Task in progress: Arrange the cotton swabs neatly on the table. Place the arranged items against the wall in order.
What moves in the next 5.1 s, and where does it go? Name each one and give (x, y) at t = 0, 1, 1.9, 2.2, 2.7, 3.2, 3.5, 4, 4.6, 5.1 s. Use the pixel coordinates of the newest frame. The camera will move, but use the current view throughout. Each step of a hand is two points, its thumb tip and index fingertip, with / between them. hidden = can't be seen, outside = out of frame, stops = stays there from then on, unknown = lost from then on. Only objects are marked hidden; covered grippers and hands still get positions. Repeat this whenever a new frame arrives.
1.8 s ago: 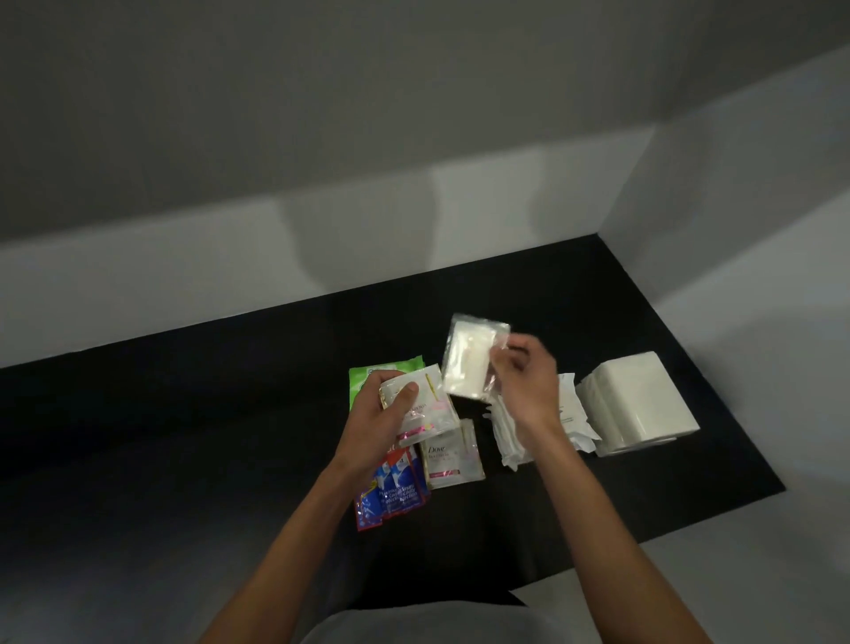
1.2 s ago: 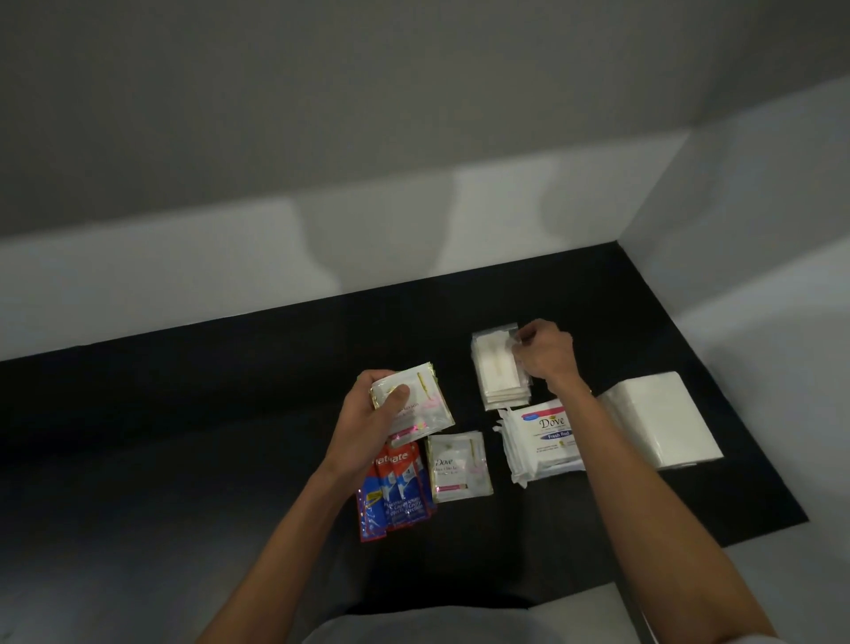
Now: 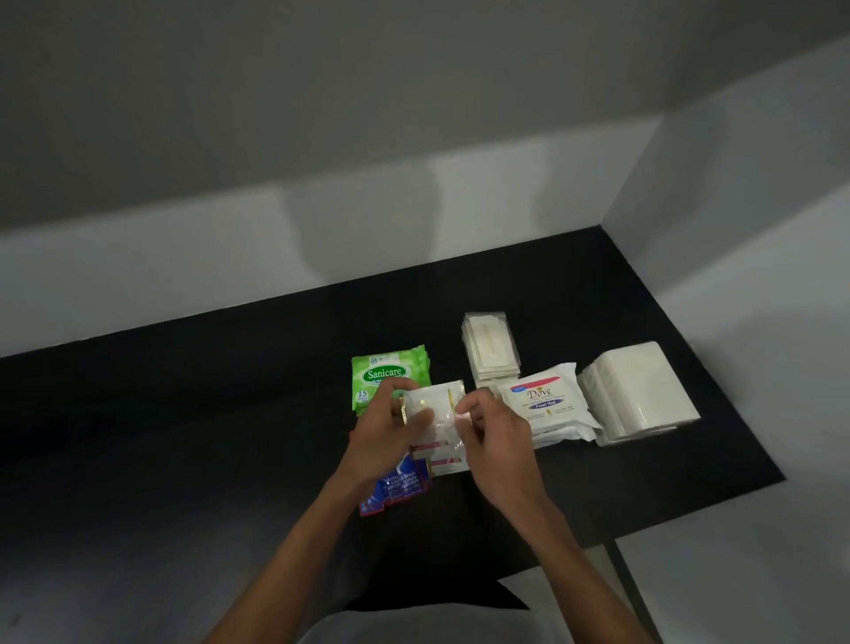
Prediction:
small white Dove sachets: (437, 417) (445, 438) (451, 440) stops
stack of plain white tissue packs: (639, 392) (639, 392) (639, 392) (654, 394) (632, 388) (663, 397) (698, 401) (678, 397) (697, 388) (667, 346)
left hand: (428, 412)/(418, 390) (427, 469)/(432, 428) (599, 422)/(578, 390) (682, 385)/(614, 354) (654, 384)/(598, 375) (695, 394)/(621, 392) (713, 347)/(639, 329) (695, 357)/(662, 374) (690, 388)/(626, 387) (660, 353)/(628, 353)
right hand: (460, 421)/(460, 413) (461, 484)/(459, 440) (690, 397)/(687, 387) (719, 372)/(706, 373) (679, 390)/(653, 389) (710, 391)/(682, 397) (769, 409)/(745, 420) (712, 410)/(713, 419) (764, 396)/(747, 383) (717, 351)/(701, 344)

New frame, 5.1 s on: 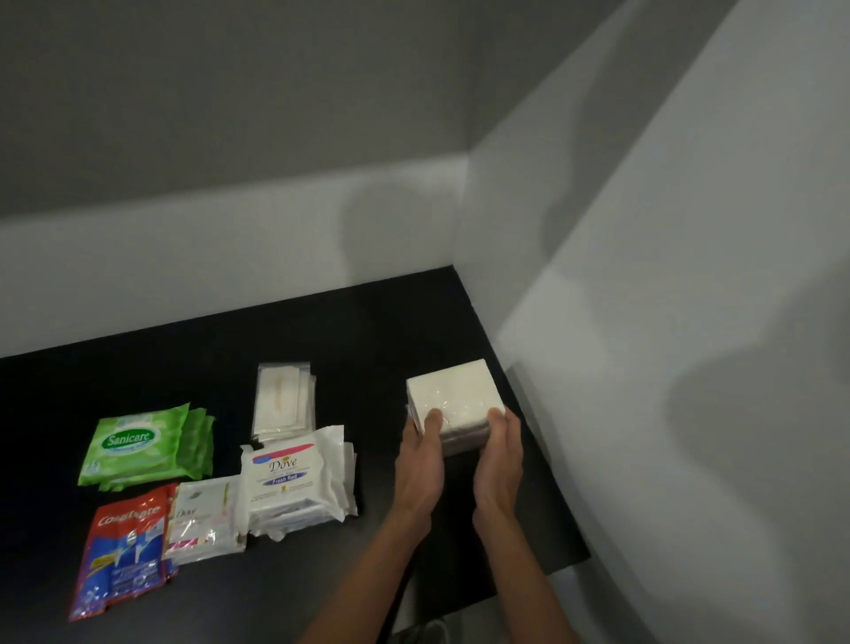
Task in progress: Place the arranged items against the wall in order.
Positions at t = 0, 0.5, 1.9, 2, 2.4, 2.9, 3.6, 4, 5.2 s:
stack of plain white tissue packs: (454, 404) (443, 320) (438, 258) stops
stack of white Dove wipe packs: (296, 482) (296, 482) (296, 482) (296, 482) (296, 482) (296, 482) (296, 482) (296, 482) (362, 480)
left hand: (435, 413)/(425, 410) (431, 318)/(427, 329) (416, 241)/(415, 262) (418, 244)/(418, 265) (424, 248)/(433, 266) (420, 236)/(410, 262) (299, 343)/(296, 334) (220, 466)/(205, 448) (327, 495)/(350, 491)
right hand: (496, 411)/(490, 401) (477, 318)/(469, 320) (446, 286)/(454, 281) (443, 279)/(452, 272) (452, 253)/(452, 263) (449, 269)/(446, 267) (386, 342)/(387, 331) (345, 436)/(353, 437) (396, 477)/(389, 472)

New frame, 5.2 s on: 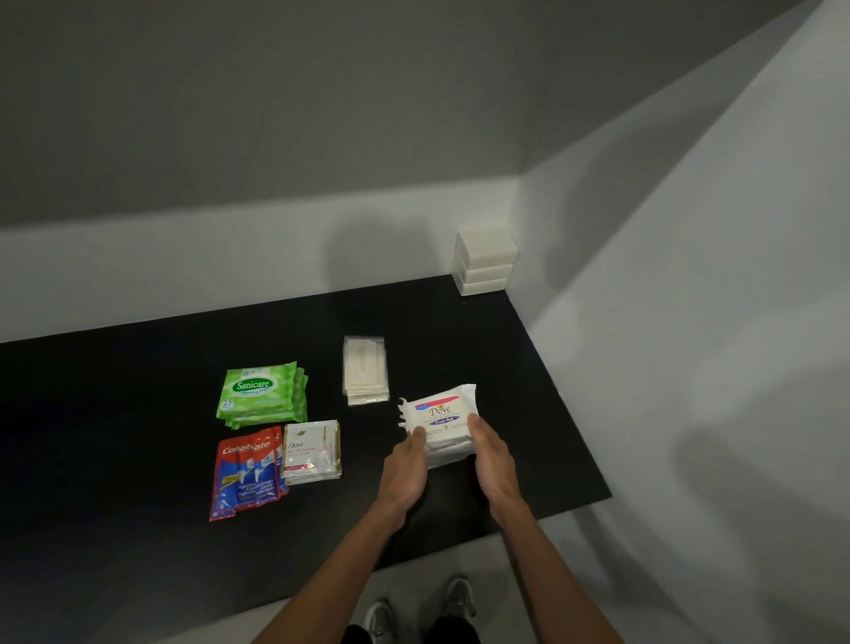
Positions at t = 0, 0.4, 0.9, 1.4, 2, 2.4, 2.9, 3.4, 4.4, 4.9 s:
stack of white Dove wipe packs: (440, 424) (467, 411) (464, 414) (449, 380) (428, 311) (423, 285) (424, 272) stops
left hand: (420, 428)/(429, 432) (457, 410)/(465, 416) (461, 419)/(462, 417) (446, 382)/(452, 381) (420, 303)/(424, 309) (414, 278)/(419, 282) (413, 263)/(421, 272) (413, 260)/(417, 269) (406, 257)/(404, 264) (366, 335)/(366, 328)
right hand: (472, 418)/(461, 418) (508, 401)/(497, 399) (511, 421)/(506, 401) (490, 375)/(485, 364) (457, 301)/(458, 297) (445, 275)/(443, 276) (443, 265)/(437, 259) (455, 265)/(451, 255) (459, 279)/(460, 268) (445, 336)/(439, 327)

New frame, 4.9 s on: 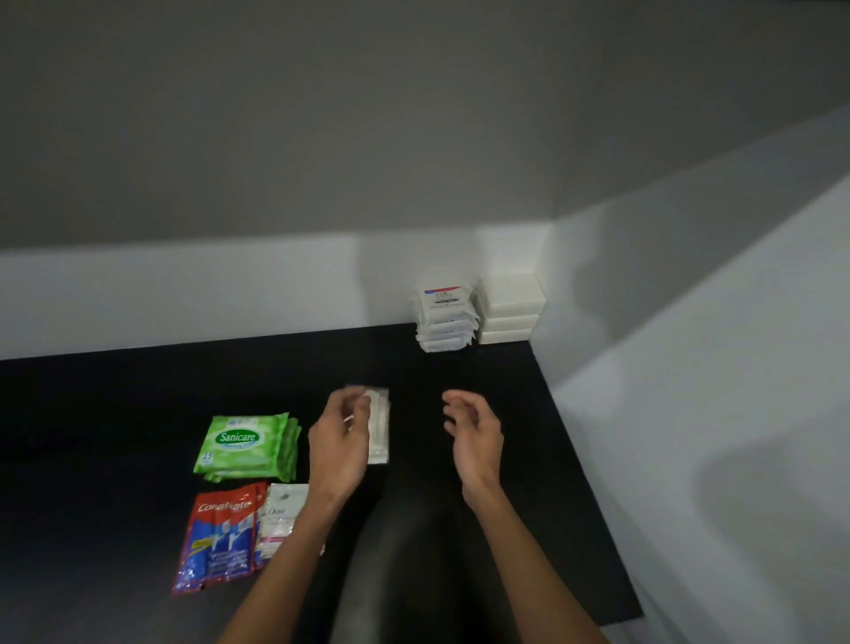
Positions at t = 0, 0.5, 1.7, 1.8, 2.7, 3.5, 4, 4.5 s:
stack of green Sanicare wipe packs: (247, 446) (247, 446) (257, 413) (260, 403) (343, 351) (368, 345) (375, 325) (376, 324)
left hand: (364, 399)/(365, 388) (289, 451)/(294, 430) (229, 407)/(243, 411) (231, 397)/(247, 399) (316, 352)/(330, 356) (345, 353)/(355, 362) (351, 330)/(360, 345) (350, 334)/(359, 345)
right hand: (455, 403)/(449, 392) (371, 466)/(365, 457) (273, 413)/(285, 415) (278, 399)/(289, 404) (364, 351)/(364, 361) (397, 352)/(385, 363) (401, 331)/(389, 345) (400, 338)/(391, 339)

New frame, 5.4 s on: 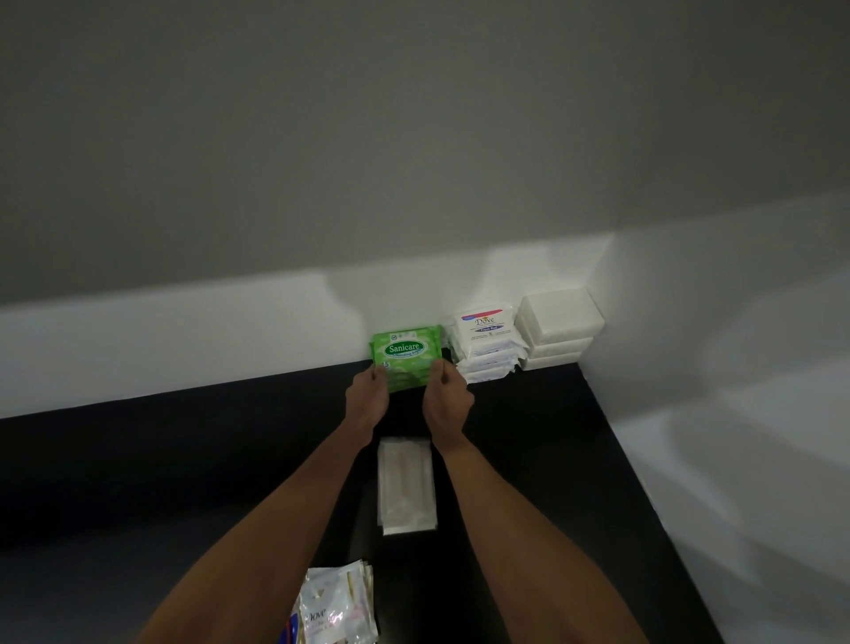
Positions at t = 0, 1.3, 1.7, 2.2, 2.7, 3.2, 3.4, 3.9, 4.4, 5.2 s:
clear cotton swab packets: (406, 485) (392, 475) (322, 470) (332, 443) (339, 401) (336, 383) stops
left hand: (380, 367)/(393, 378) (375, 488)/(369, 473) (300, 479)/(309, 466) (309, 455)/(323, 450) (319, 419)/(331, 417) (319, 402)/(331, 398) (319, 396)/(331, 393) (338, 418)/(313, 390) (326, 406)/(318, 391) (311, 383)/(328, 396)
right hand: (442, 363)/(428, 367) (410, 485)/(415, 466) (345, 478)/(342, 461) (355, 458)/(364, 438) (357, 417)/(350, 413) (350, 404)/(353, 398) (343, 394)/(354, 387) (351, 419)/(358, 398) (368, 409)/(365, 396) (346, 395)/(341, 381)

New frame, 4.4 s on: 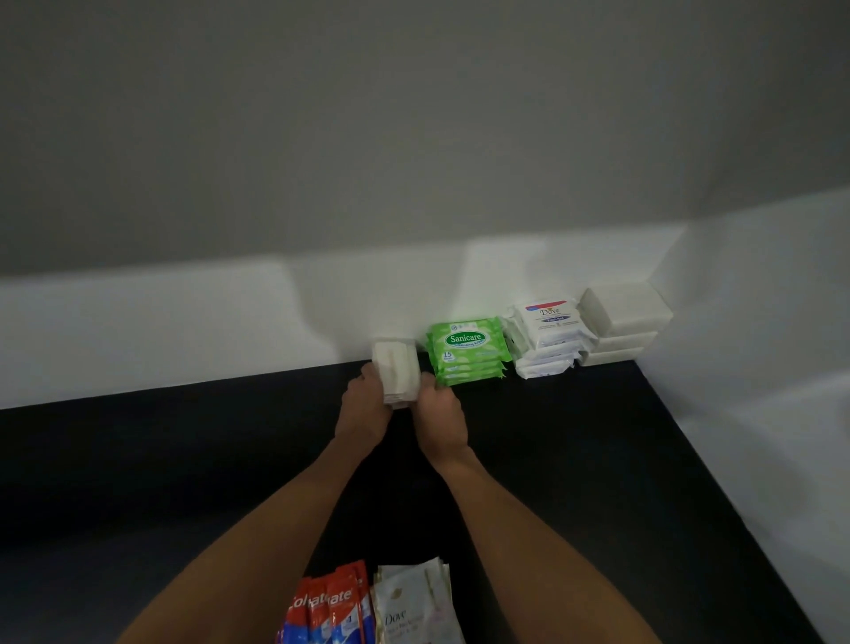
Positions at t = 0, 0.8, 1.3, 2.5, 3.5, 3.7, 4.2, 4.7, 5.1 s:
small white Dove sachets: (416, 609) (416, 609) (416, 609) (413, 603) (438, 583) (439, 587) (438, 582) (431, 550) (411, 519)
left hand: (385, 397)/(375, 381) (375, 371)/(389, 386) (378, 389)/(376, 370) (362, 617)/(363, 589) (412, 631)/(410, 581) (420, 642)/(406, 560) (414, 623)/(402, 545) (408, 567)/(384, 540) (383, 542)/(373, 517)
right hand: (428, 402)/(424, 388) (411, 384)/(402, 370) (410, 385)/(408, 365) (451, 580)/(463, 568) (436, 636)/(450, 594) outside/(474, 567) (447, 626)/(482, 547) (456, 576)/(472, 546) (438, 537)/(444, 511)

